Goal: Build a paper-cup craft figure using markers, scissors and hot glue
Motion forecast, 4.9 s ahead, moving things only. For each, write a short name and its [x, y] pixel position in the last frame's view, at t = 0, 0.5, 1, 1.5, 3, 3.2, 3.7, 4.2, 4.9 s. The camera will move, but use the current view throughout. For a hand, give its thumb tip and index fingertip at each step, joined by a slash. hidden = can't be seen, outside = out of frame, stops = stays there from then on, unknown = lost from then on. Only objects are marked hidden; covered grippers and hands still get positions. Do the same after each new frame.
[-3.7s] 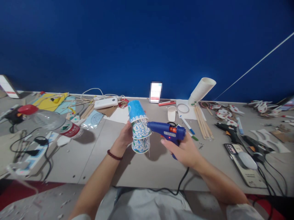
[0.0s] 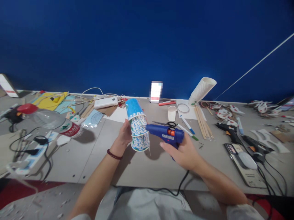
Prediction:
blue and white paper-cup fish figure: [138, 125] [137, 124] [137, 124] [137, 124] [137, 124] [137, 124] [137, 125] [134, 122] [125, 118]
blue hot glue gun: [169, 135] [169, 135] [168, 135] [162, 139] [166, 137] [166, 137] [168, 138] [172, 132] [179, 146]
left hand: [127, 118]/[143, 111] [127, 118]/[143, 111] [127, 116]/[143, 111] [127, 112]/[144, 112] [131, 117]/[141, 116] [130, 117]/[141, 117] [131, 117]/[141, 118] [125, 112]/[138, 110] [114, 111]/[129, 107]
right hand: [161, 143]/[161, 140] [162, 143]/[162, 141] [161, 143]/[164, 144] [158, 145]/[162, 148] [164, 145]/[171, 149] [164, 145]/[171, 150] [165, 147]/[173, 152] [168, 142]/[169, 143] [175, 149]/[173, 153]

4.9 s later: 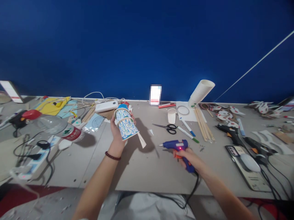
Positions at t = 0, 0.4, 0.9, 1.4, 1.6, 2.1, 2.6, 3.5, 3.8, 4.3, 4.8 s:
blue and white paper-cup fish figure: [125, 122] [131, 124] [133, 125] [133, 125] [132, 124] [132, 124] [132, 124] [152, 118] stops
blue hot glue gun: [180, 149] [170, 151] [167, 151] stops
small paper fin piece: [151, 133] [151, 133] [151, 133] [151, 133] [151, 133] [151, 131] [151, 131] [168, 116] stops
left hand: [114, 115]/[129, 111] [121, 115]/[135, 113] [124, 116]/[137, 114] [123, 115]/[135, 114] [122, 115]/[135, 113] [121, 115]/[134, 113] [121, 114]/[135, 113] [149, 111]/[153, 108] [152, 111]/[156, 108] [154, 113]/[158, 106] [156, 114]/[156, 107]
right hand: [175, 152]/[174, 156] [168, 157]/[168, 161] [165, 154]/[172, 162] [160, 133]/[160, 134] [154, 133]/[152, 130] [153, 132]/[151, 131] [153, 132]/[152, 132] [167, 115]/[170, 111] stops

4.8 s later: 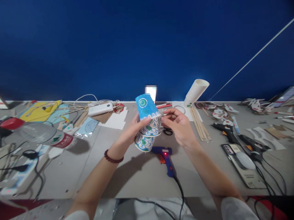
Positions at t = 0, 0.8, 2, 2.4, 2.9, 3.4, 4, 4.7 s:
left hand: [150, 117]/[151, 109] [151, 118]/[152, 108] [151, 119]/[151, 109] [143, 112]/[154, 116] [142, 113]/[153, 117] [147, 118]/[151, 109] [151, 120]/[150, 108] [151, 118]/[150, 108]
right hand: [161, 118]/[164, 113] [161, 118]/[164, 114] [160, 119]/[165, 115] [164, 121]/[166, 121] [166, 124]/[161, 125] [163, 124]/[161, 121] [163, 122]/[162, 122] [161, 119]/[161, 120]

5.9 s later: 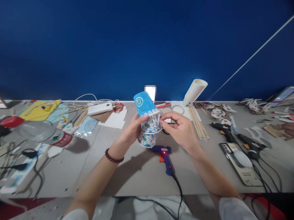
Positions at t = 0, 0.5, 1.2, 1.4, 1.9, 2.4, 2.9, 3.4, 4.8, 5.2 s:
right hand: [161, 121]/[161, 121] [162, 122]/[160, 121] [161, 121]/[159, 112] [161, 121]/[158, 112] [161, 120]/[159, 114] [161, 120]/[159, 115] [159, 119]/[158, 115] [158, 115]/[158, 116] [155, 118]/[158, 120] [154, 118]/[158, 120]

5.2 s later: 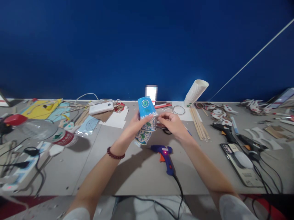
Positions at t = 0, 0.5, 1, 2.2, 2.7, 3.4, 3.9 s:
blue and white paper-cup fish figure: [147, 120] [146, 120] [138, 116] [132, 117] [128, 118] [124, 121] [124, 121]
curved white paper cup scrap: hidden hidden [168, 119] [164, 112] [158, 116] [151, 134] [149, 128]
left hand: [152, 115]/[148, 111] [152, 114]/[148, 110] [144, 113]/[138, 106] [137, 117]/[128, 112] [131, 113]/[126, 109] [157, 128]/[153, 132] [154, 127]/[152, 130]
right hand: [155, 118]/[159, 119] [155, 117]/[158, 119] [166, 109]/[167, 110] [169, 113]/[168, 113] [163, 113]/[162, 113] [153, 122]/[152, 122] [154, 120]/[157, 125]

